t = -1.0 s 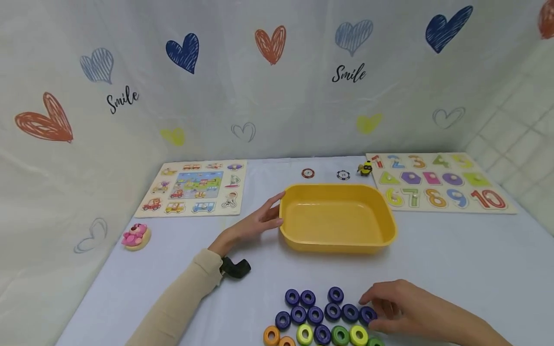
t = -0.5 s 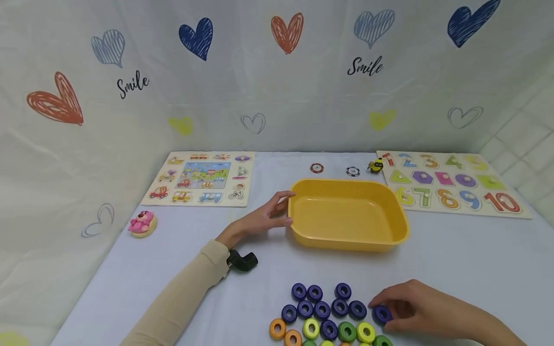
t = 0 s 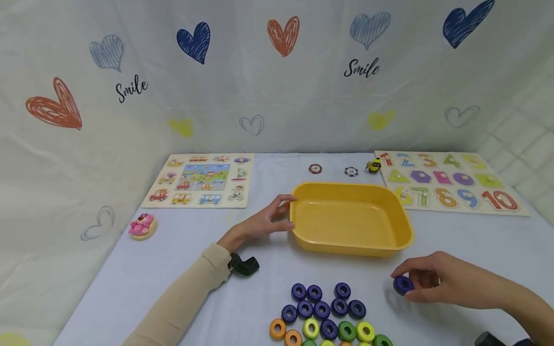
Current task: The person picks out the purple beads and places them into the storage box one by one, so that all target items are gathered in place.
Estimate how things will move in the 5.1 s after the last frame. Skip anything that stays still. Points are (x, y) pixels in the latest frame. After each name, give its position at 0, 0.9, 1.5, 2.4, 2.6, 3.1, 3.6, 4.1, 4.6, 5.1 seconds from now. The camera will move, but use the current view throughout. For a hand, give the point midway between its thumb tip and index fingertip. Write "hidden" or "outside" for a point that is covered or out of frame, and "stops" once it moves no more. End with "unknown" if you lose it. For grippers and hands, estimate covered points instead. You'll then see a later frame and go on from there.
purple ring bead: (403, 284) (323, 207) (306, 204) stops
purple ring bead: (342, 290) (342, 290) (342, 290) (342, 290) (340, 289) (361, 289) (369, 277) (340, 218) (316, 216) (307, 213)
right hand: (409, 287) (329, 212) (315, 207) (333, 277) (341, 294) (366, 294) (376, 280) (347, 224) (323, 219) (318, 214)

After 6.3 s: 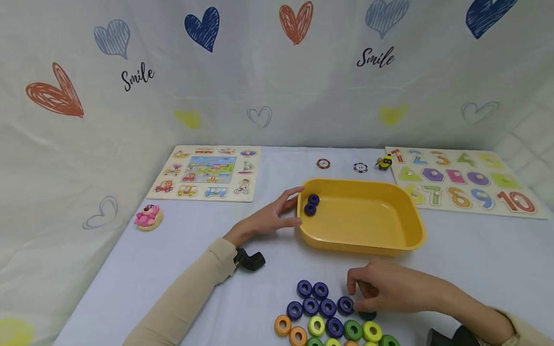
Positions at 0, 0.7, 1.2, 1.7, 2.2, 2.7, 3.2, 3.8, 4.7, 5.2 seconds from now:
purple ring bead: (367, 312) (390, 303) (391, 283) (352, 223) (323, 219) (315, 220) (308, 219) stops
purple ring bead: (345, 306) (345, 306) (345, 306) (345, 306) (345, 306) (345, 306) (345, 306) (345, 306) (347, 302) (362, 300)
right hand: (360, 304) (397, 307) (399, 285) (359, 227) (330, 223) (330, 223) (325, 223) (332, 252) (354, 308) (370, 304)

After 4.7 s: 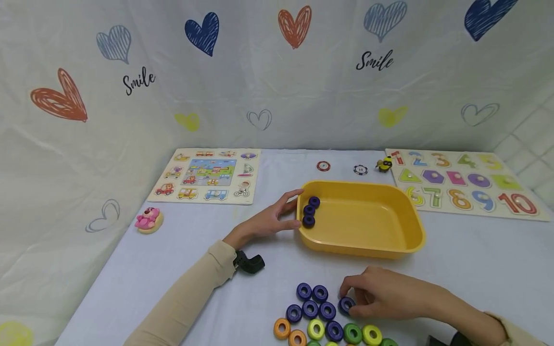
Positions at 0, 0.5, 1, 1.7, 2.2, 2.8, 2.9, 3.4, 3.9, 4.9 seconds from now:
purple ring bead: (347, 305) (362, 302) (365, 291) (347, 220) (330, 225) (317, 233) (315, 233) stops
right hand: (353, 310) (369, 307) (374, 294) (355, 223) (338, 227) (331, 232) (330, 232) (326, 229) (322, 270) (325, 298)

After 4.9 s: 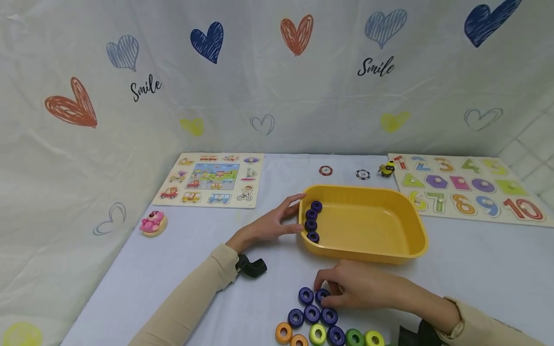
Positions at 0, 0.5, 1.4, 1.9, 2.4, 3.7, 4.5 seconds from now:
purple ring bead: (322, 296) (340, 300) (367, 288) (358, 236) (341, 212) (326, 207) (328, 207)
right hand: (326, 302) (344, 306) (374, 292) (366, 242) (347, 217) (335, 207) (331, 294)

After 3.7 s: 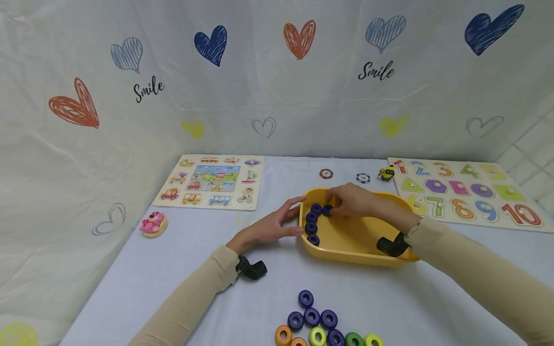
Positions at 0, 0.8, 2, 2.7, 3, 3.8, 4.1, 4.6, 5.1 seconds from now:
purple ring bead: (328, 319) (328, 319) (365, 306) (379, 320) (377, 322) (368, 227) (355, 209) (344, 211) (341, 212)
right hand: (336, 210) (332, 296) (371, 311) (392, 319) (389, 325) (375, 229) (362, 212) (351, 214) (350, 214)

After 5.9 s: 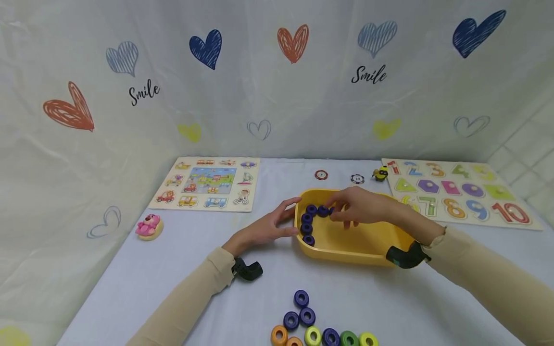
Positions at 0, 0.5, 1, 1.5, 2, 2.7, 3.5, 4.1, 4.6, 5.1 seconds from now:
purple ring bead: (331, 337) (331, 337) (329, 337) (329, 307) (331, 310) (344, 244) (345, 207) (347, 214) (347, 213) (343, 212)
right hand: (335, 216) (327, 292) (335, 338) (335, 312) (339, 313) (352, 248) (353, 210) (354, 217) (355, 215) (345, 218)

